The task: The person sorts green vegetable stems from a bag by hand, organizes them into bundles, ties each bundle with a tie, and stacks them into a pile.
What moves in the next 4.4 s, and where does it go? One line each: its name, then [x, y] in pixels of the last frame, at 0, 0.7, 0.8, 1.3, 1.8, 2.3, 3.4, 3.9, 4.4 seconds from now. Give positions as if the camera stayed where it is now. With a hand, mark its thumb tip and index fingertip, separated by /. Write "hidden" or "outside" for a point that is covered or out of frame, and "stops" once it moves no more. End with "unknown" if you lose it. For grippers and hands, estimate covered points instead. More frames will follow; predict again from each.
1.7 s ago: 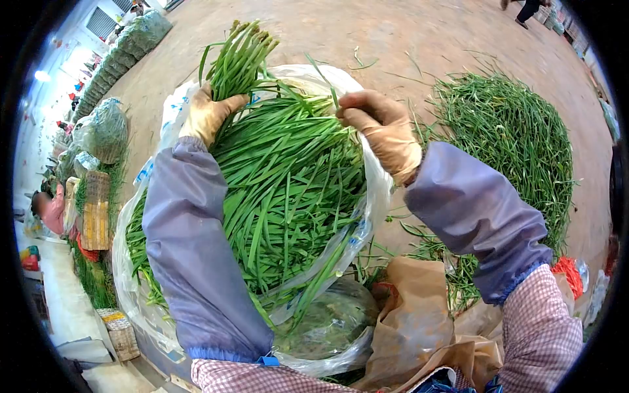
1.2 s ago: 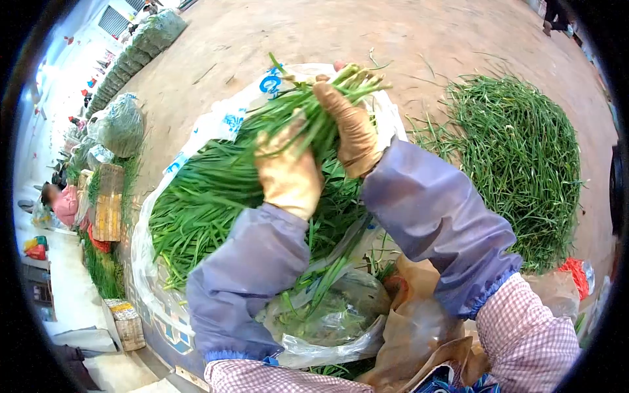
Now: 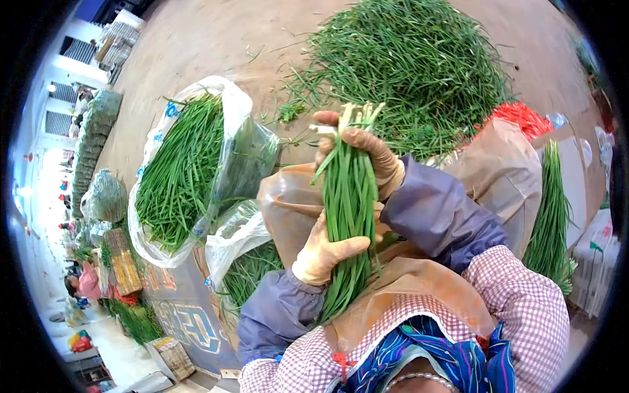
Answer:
first bunch of green chives: [349, 196] [355, 189] [338, 197] [325, 216] [328, 213] [341, 210] [363, 206] stops
left hand: [370, 240]/[368, 199] [378, 245]/[371, 221] [368, 243]/[362, 229] [348, 264]/[340, 246] [348, 262]/[342, 245] [353, 260]/[345, 241] [357, 260]/[339, 220] [332, 258]/[324, 209] [329, 256]/[324, 203]
right hand: [349, 131]/[320, 119] [365, 164]/[346, 149] [378, 144]/[363, 133] [418, 97]/[424, 90] [419, 93]/[422, 86] [414, 124]/[411, 117] [411, 125]/[393, 136] [446, 85]/[436, 82] [409, 114]/[397, 111]

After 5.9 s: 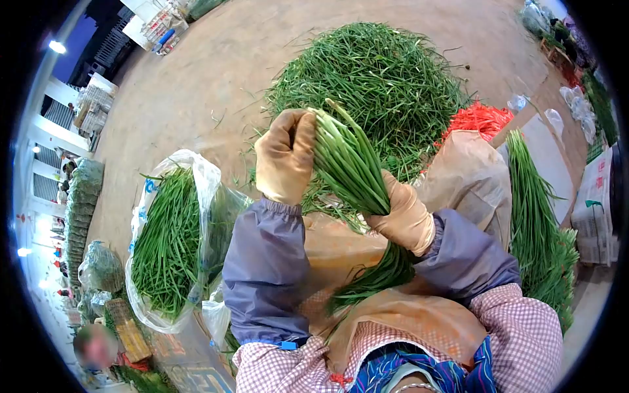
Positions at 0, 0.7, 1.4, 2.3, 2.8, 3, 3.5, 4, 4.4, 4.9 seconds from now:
first bunch of green chives: [366, 182] [433, 189] [528, 173] [519, 172] hidden hidden hidden hidden hidden hidden
smaller clear plastic bag of chives: [218, 319] [218, 319] [218, 319] [218, 319] [218, 319] [218, 319] [258, 365] [266, 357] [272, 347] [246, 381]
thin red tie: hidden [525, 176] [533, 160] hidden hidden hidden hidden hidden hidden hidden
left hand: [313, 118]/[314, 120] [323, 108]/[329, 121] [506, 148]/[505, 144] [472, 155]/[470, 138] [282, 349]/[290, 348] [333, 356]/[338, 355] [360, 370]/[369, 361] [355, 372]/[355, 373] [310, 355]/[311, 357] outside
right hand: [366, 207]/[356, 170] [437, 224]/[424, 193] [524, 192]/[541, 170] [517, 204]/[529, 169] [231, 247]/[228, 236] [228, 308]/[209, 289] [240, 301]/[208, 284] [238, 293]/[220, 275] [241, 291]/[229, 270] [290, 375]/[286, 362]

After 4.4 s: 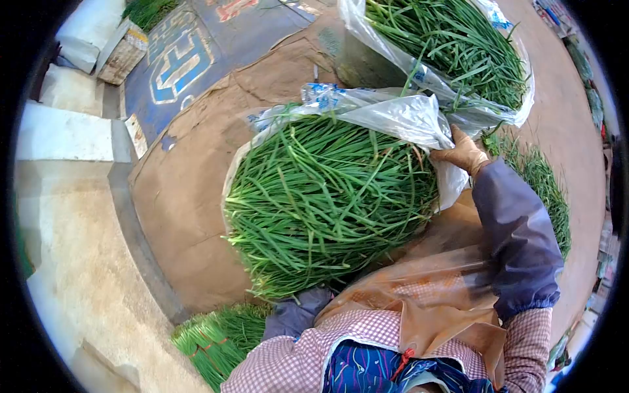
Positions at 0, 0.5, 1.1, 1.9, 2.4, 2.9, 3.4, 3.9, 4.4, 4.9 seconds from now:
large white plastic bag of chives: [442, 54] [442, 54] [442, 54] [442, 54] [442, 54] [442, 54] [450, 43] [443, 58] [433, 78] [433, 91]
smaller clear plastic bag of chives: [339, 192] [272, 174] [253, 181] [257, 179] [273, 174] [275, 167] [287, 193] stops
left hand: [299, 217]/[291, 214] [226, 199]/[221, 198] [206, 173]/[203, 173] [206, 152]/[203, 154] [205, 142]/[202, 144] [201, 134]/[197, 138] outside outside outside [280, 24]/[280, 33]
right hand: [431, 154]/[442, 127] [342, 265]/[338, 233] [295, 191]/[314, 166] [290, 272]/[274, 261] [262, 310]/[268, 301] [342, 248]/[337, 243] [495, 124]/[497, 107] [478, 139]/[474, 141] [450, 185]/[445, 178] [456, 183]/[457, 171]

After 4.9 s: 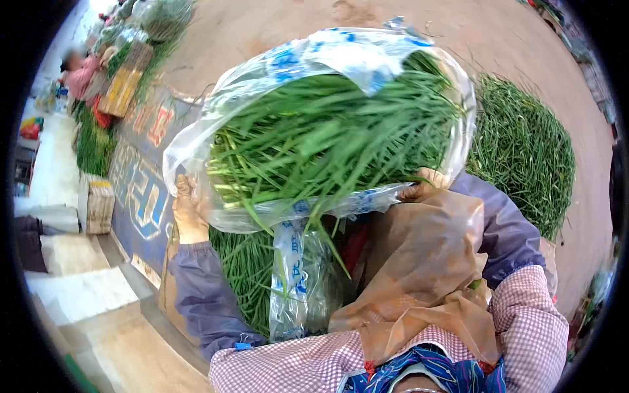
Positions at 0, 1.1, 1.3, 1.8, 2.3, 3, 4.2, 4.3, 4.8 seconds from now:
large white plastic bag of chives: [324, 138] [354, 105] [355, 101] [351, 105] [344, 109] [336, 112] [316, 100] stops
second bunch of green chives: hidden hidden hidden hidden hidden [436, 81] [423, 70] [430, 73] [371, 103]
left hand: [178, 177]/[186, 173] [442, 107]/[449, 56] [429, 96]/[438, 51] [429, 99]/[443, 56] [421, 88]/[433, 53] [419, 86]/[434, 62] [458, 35]/[443, 3] [477, 78]/[477, 36] [379, 127]/[373, 74]
right hand: [400, 197]/[400, 180] [471, 84]/[448, 86] [461, 81]/[446, 79] [454, 99]/[451, 97] [448, 76]/[442, 79] [445, 80]/[439, 85] [454, 69]/[457, 65] [451, 65]/[456, 59] [415, 82]/[430, 51]

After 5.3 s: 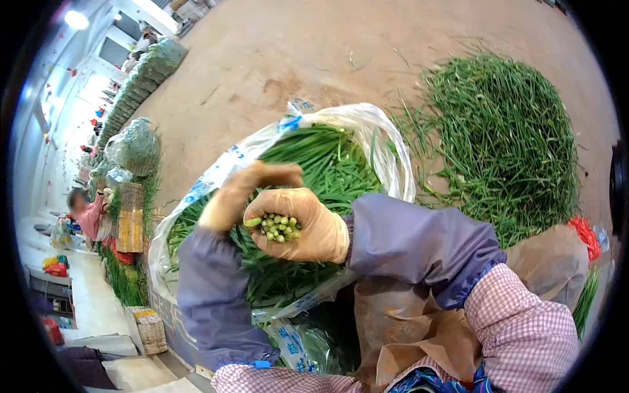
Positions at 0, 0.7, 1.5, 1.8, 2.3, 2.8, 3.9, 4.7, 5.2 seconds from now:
second bunch of green chives: [275, 236] [412, 224] outside outside [466, 343] [443, 313] [450, 292] [399, 332] [390, 325]
left hand: [272, 179]/[289, 169] [83, 263]/[90, 238] unknown

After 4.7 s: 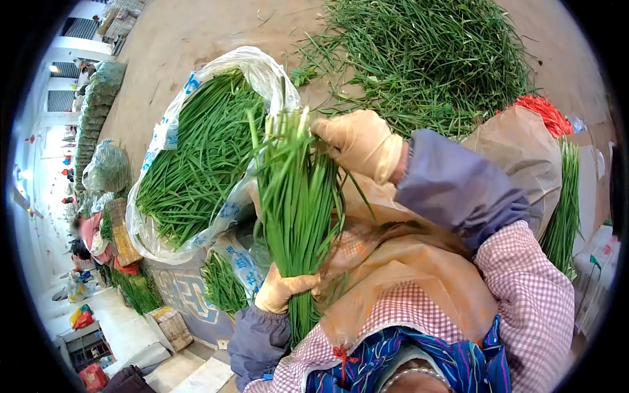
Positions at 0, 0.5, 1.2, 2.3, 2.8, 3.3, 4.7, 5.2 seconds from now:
second bunch of green chives: [297, 216] [293, 212] [295, 215] [314, 204] [314, 210] [327, 206] [342, 199] [345, 205]
left hand: [319, 282]/[320, 256] [309, 284]/[314, 254] [315, 283]/[317, 263] [333, 276]/[325, 248] [336, 272]/[327, 246] [332, 276]/[322, 247] [336, 272]/[322, 242] [336, 267]/[321, 236]
right hand: [326, 144]/[312, 131] [336, 171]/[329, 155] [362, 108]/[358, 104] [322, 129]/[313, 112] [321, 197]/[315, 136] [390, 53]/[390, 44] [380, 119]/[364, 116] [425, 63]/[425, 64]

